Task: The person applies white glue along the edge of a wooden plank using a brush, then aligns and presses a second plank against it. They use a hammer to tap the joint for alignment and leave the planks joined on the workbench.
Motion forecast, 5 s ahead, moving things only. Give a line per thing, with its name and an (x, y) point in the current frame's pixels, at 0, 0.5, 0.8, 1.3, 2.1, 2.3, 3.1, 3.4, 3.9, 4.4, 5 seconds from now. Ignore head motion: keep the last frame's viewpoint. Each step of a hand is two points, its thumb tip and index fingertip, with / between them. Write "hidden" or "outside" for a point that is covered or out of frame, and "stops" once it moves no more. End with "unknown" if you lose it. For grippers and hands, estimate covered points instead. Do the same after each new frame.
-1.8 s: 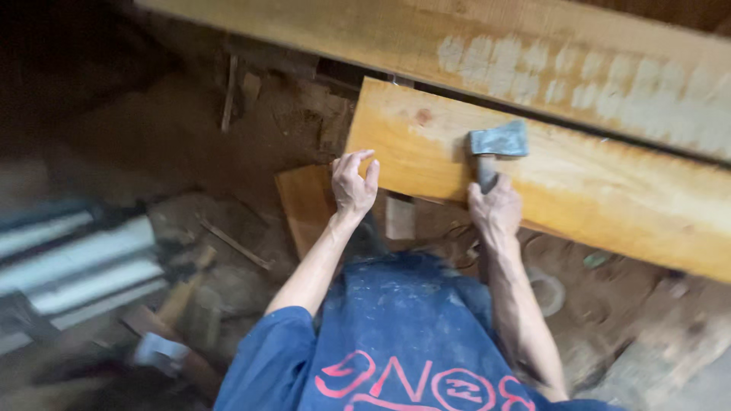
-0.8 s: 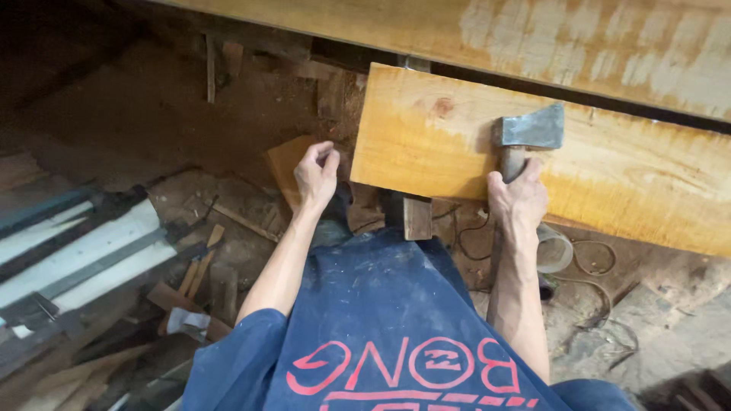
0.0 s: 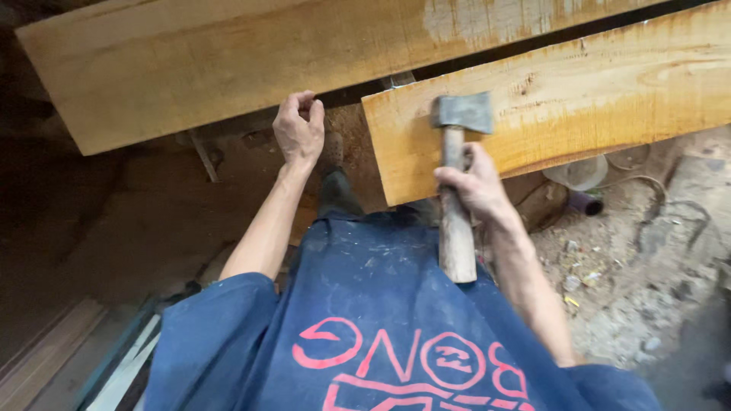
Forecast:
hatchet-style hammer with wooden handle: (457, 174) (516, 134) (519, 52) (501, 145) (407, 231) (382, 226) (393, 211) (399, 209) (406, 284) (415, 259) (408, 250)
left hand: (319, 104)/(312, 97) (425, 151)/(400, 130) (421, 149)/(400, 130) (420, 151)/(399, 134) (406, 94)/(418, 53) (411, 95)/(424, 57) (419, 123)/(429, 62) (418, 126)/(436, 62) (417, 144)/(443, 79) (419, 142)/(412, 120) (403, 87)/(393, 120)
right hand: (441, 171)/(453, 153) (489, 135)/(501, 109) (456, 81)/(471, 62) (494, 142)/(487, 131) (403, 209)/(389, 203) (386, 198)/(375, 191) (404, 183)/(395, 176) (410, 182)/(399, 174) (420, 263)/(407, 255) (436, 246)/(419, 242) (427, 239)/(412, 233)

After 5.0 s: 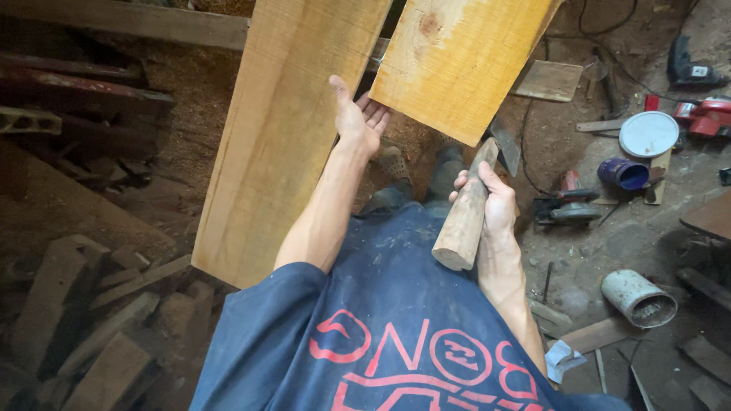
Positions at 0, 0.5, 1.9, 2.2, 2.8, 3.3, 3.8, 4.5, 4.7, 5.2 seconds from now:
hatchet-style hammer with wooden handle: (476, 192) (475, 188) (488, 188) (527, 202) (505, 205) (525, 180) (552, 111) (668, 33) outside outside
left hand: (336, 82)/(375, 94) (332, 82)/(370, 90) (372, 100)/(335, 74) (377, 116)/(321, 55) (371, 120)/(319, 61) (362, 98)/(309, 44) (368, 20)/outside (365, 2)/outside outside outside
right hand: (487, 165)/(469, 172) (482, 166)/(472, 170) (482, 176)/(480, 176) (514, 183)/(512, 182) (494, 185)/(494, 183) (524, 158)/(518, 155) (554, 77)/(547, 78) outside/(641, 15) outside outside

